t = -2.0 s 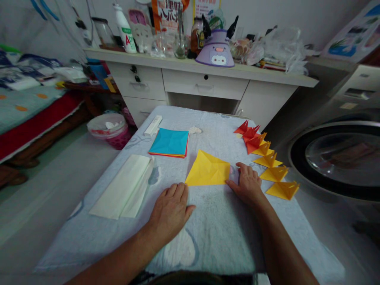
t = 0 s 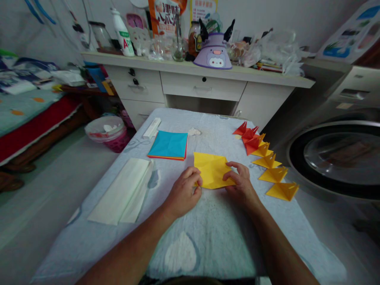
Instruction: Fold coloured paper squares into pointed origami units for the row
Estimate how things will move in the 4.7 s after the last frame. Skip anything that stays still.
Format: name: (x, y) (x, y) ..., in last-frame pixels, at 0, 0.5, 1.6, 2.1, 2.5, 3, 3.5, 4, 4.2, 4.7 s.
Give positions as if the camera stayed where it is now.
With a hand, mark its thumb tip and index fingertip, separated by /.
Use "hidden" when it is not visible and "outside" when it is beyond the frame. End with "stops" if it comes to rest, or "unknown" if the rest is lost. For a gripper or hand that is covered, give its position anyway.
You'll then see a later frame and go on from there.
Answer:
left hand: (196, 188)/(202, 187) (189, 188)/(194, 186) (192, 182)/(192, 183) (193, 182)/(200, 178) (198, 189)/(204, 186) (201, 190)/(204, 188) (199, 190)/(201, 190) (198, 191)/(200, 190) (197, 193)/(200, 192) (192, 197)/(192, 196)
right hand: (229, 184)/(224, 181) (225, 187)/(218, 182) (221, 174)/(223, 177) (222, 174)/(223, 172) (218, 177)/(213, 177) (208, 180)/(213, 177) (206, 180)/(213, 175) (209, 179)/(215, 169) (212, 177)/(222, 160) (221, 175)/(229, 156)

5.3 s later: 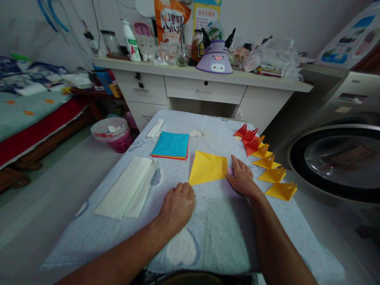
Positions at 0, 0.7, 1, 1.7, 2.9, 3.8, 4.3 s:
left hand: (191, 196)/(190, 196) (193, 172)/(197, 165) (194, 174)/(199, 166) (191, 175)/(199, 168) (189, 178)/(198, 171) (201, 193)/(207, 191) (205, 184)/(204, 185)
right hand: (228, 173)/(232, 156) (230, 171)/(225, 163) (231, 171)/(226, 168) (228, 172)/(225, 168) (228, 180)/(226, 179) (226, 191)/(226, 186) (228, 187)/(226, 188)

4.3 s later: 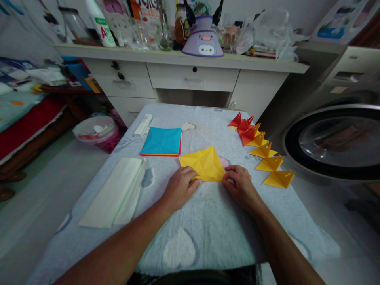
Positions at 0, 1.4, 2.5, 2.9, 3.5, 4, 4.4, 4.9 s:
left hand: (200, 180)/(200, 181) (199, 179)/(204, 175) (211, 201)/(213, 182) (209, 199)/(210, 182) (191, 189)/(189, 186) (187, 185)/(186, 189) (180, 171)/(186, 162) (185, 165)/(189, 162)
right hand: (225, 181)/(223, 182) (223, 177)/(224, 180) (217, 176)/(221, 163) (211, 176)/(222, 159) (226, 178)/(234, 159) (233, 178)/(233, 158) (224, 180)/(221, 170) (228, 178)/(223, 178)

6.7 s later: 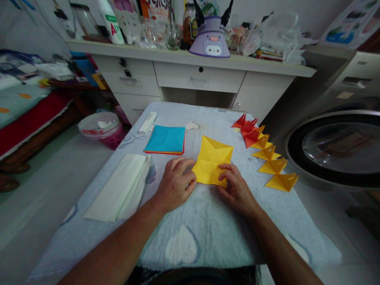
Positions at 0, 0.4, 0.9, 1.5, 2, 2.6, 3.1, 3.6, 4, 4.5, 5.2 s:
yellow paper square: (212, 162) (205, 165) (203, 168) (203, 166) (203, 166) (203, 166) (203, 167) (204, 167) (204, 166) stops
left hand: (193, 179)/(194, 182) (193, 182)/(198, 183) (195, 186)/(197, 187) (196, 177)/(191, 181) (194, 174)/(188, 178) (190, 175)/(188, 179) (190, 173)/(188, 177) (190, 173)/(188, 176) (190, 173)/(191, 163) (204, 191)/(210, 180) (211, 202)/(214, 183)
right hand: (221, 186)/(220, 181) (224, 180)/(220, 181) (225, 183)/(221, 183) (224, 181)/(223, 183) (223, 180)/(222, 182) stops

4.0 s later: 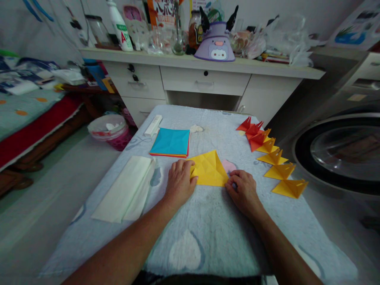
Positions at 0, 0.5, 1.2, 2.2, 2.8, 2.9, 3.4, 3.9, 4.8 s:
left hand: (194, 176)/(195, 166) (209, 195)/(214, 184) (216, 206)/(218, 187) stops
right hand: (227, 183)/(228, 186) (227, 183)/(228, 186) (227, 183)/(228, 186) (226, 183)/(230, 182) (229, 184)/(227, 185) (229, 184)/(228, 185) (229, 182)/(228, 185) (224, 184)/(229, 184) (238, 185)/(235, 180)

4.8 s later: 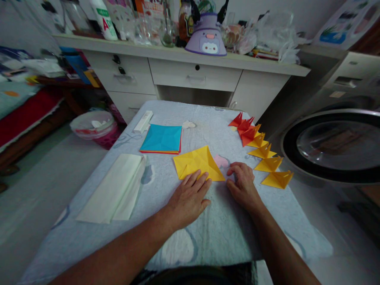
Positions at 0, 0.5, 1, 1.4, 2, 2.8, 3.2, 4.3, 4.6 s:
yellow paper square: (198, 164) (198, 163) (197, 163) (197, 164) (197, 164) (201, 164) (198, 165) (205, 166) (201, 166)
left hand: (210, 201)/(213, 182) (210, 201)/(213, 185) (210, 202)/(215, 183) (214, 206)/(216, 182) (213, 205)/(215, 182) (187, 183)/(189, 168) (191, 181)/(194, 181) (183, 178)/(193, 179) (187, 180)/(193, 180)
right hand: (230, 180)/(227, 175) (223, 180)/(221, 179) (223, 178)/(221, 180) (218, 179)/(221, 179) (225, 177)/(222, 176) (218, 181)/(215, 173) (214, 182)/(209, 174) (221, 183)/(219, 177) (216, 187)/(213, 177)

